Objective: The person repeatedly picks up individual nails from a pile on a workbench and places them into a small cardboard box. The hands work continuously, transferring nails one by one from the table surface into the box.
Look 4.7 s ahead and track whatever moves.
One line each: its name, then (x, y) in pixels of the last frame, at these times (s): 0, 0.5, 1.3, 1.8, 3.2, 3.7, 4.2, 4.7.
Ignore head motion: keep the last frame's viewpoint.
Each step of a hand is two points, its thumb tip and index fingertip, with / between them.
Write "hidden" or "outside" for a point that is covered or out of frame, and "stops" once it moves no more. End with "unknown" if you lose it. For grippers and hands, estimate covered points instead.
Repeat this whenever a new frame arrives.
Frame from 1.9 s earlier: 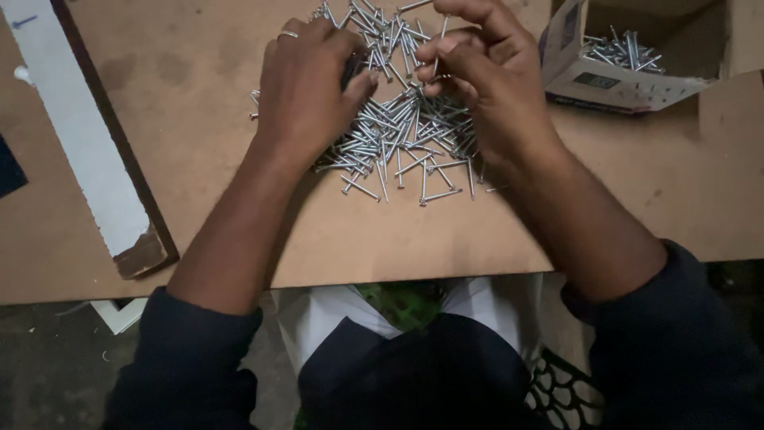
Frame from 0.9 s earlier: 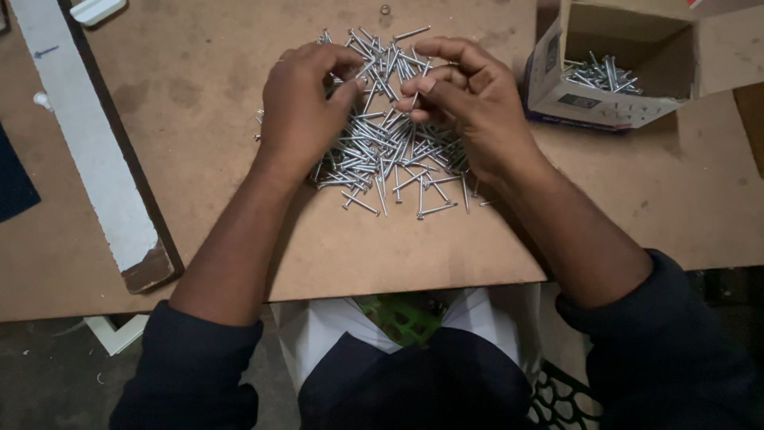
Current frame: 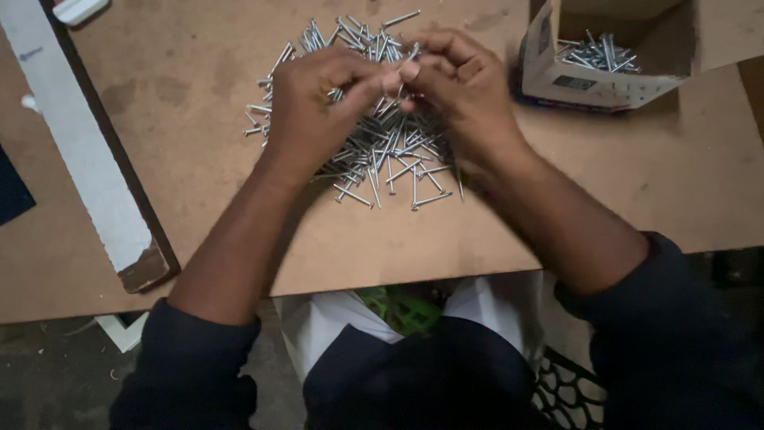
small bunch of steel nails: (403, 74) (422, 67) (421, 67) (395, 85) (423, 80) (422, 78) (412, 81) (413, 77)
left hand: (389, 80)/(386, 68) (361, 90)/(351, 83) (353, 59)/(355, 28) (375, 63)/(382, 32) unknown
right hand: (411, 65)/(410, 42) (428, 55)/(424, 27) (423, 68)/(419, 30) (404, 71)/(385, 52) (436, 46)/(413, 48) (434, 43)/(408, 45) (429, 50)/(403, 44) (431, 45)/(404, 40)

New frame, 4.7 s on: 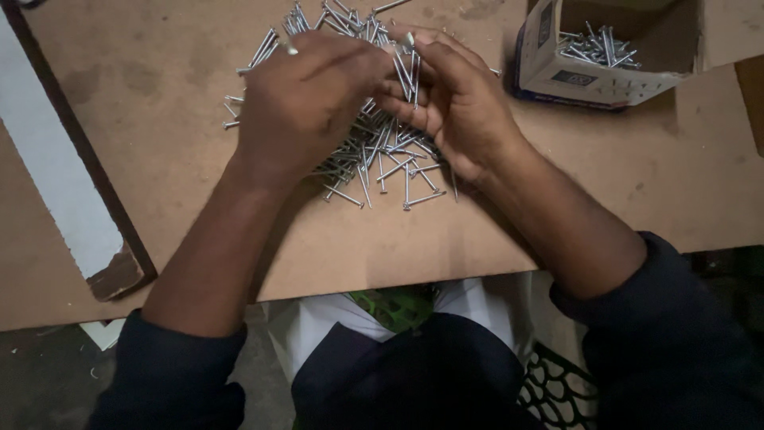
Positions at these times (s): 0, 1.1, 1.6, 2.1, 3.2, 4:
left hand: (373, 76)/(382, 56) (330, 105)/(327, 85) (321, 89)/(322, 73) (309, 101)/(316, 86) (312, 78)/(315, 45) (320, 77)/(324, 57)
right hand: (428, 39)/(397, 33) (537, 173)/(539, 154) (503, 200)/(486, 180) unknown

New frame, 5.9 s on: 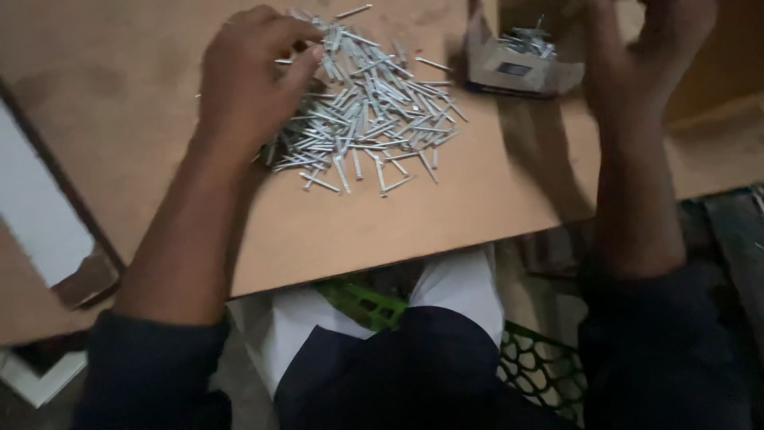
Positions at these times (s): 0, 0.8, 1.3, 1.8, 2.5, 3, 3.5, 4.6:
left hand: (309, 58)/(311, 40) (335, 41)/(334, 23) (339, 44)/(336, 28) (324, 61)/(324, 40) (327, 40)/(311, 24) (300, 37)/(294, 16) (295, 37)/(292, 9) (320, 26)/(314, 9)
right hand: (577, 17)/(586, 4) (419, 122)/(411, 105) (410, 132)/(407, 103) (622, 24)/(615, 15) (395, 144)/(371, 114) outside (554, 19)/(559, 20) (374, 128)/(375, 115)

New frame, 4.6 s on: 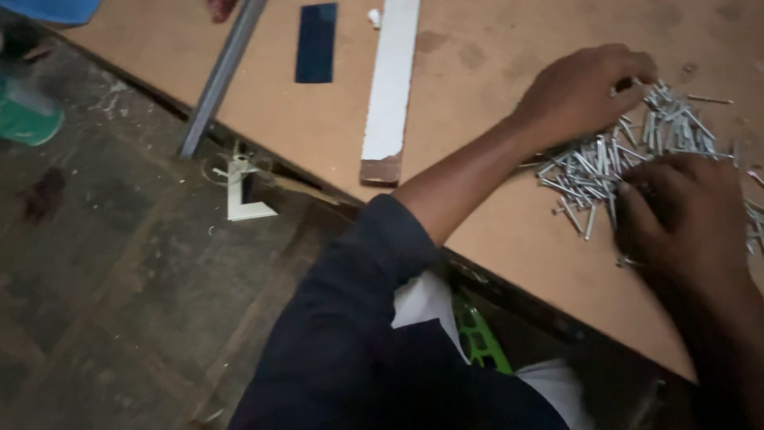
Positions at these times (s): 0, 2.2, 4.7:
left hand: (649, 90)/(652, 76) (684, 77)/(691, 55) unknown

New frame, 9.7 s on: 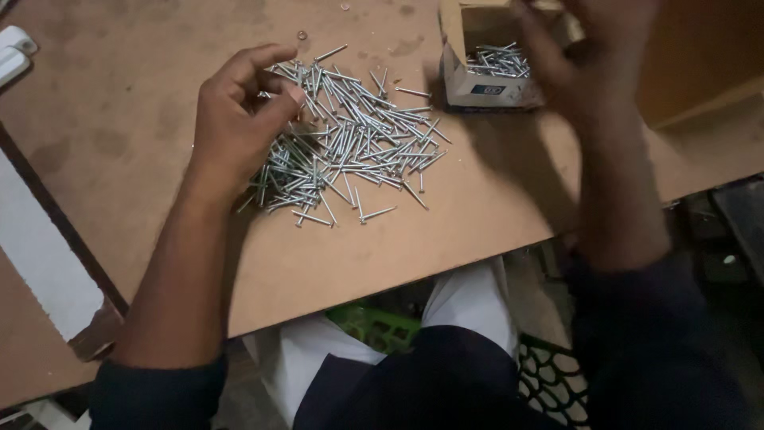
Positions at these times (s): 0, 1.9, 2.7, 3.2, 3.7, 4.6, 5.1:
left hand: (300, 96)/(294, 52) (221, 55)/(203, 60) (286, 91)/(280, 73) (328, 113)/(323, 102) (299, 97)/(293, 91) (365, 125)/(360, 109) (382, 155)/(380, 118)
right hand: (523, 24)/(527, 3) (339, 74)/(298, 67) (365, 109)/(362, 99) (370, 107)/(363, 95) (539, 19)/(541, 11) (393, 119)/(396, 103) (553, 13)/outside

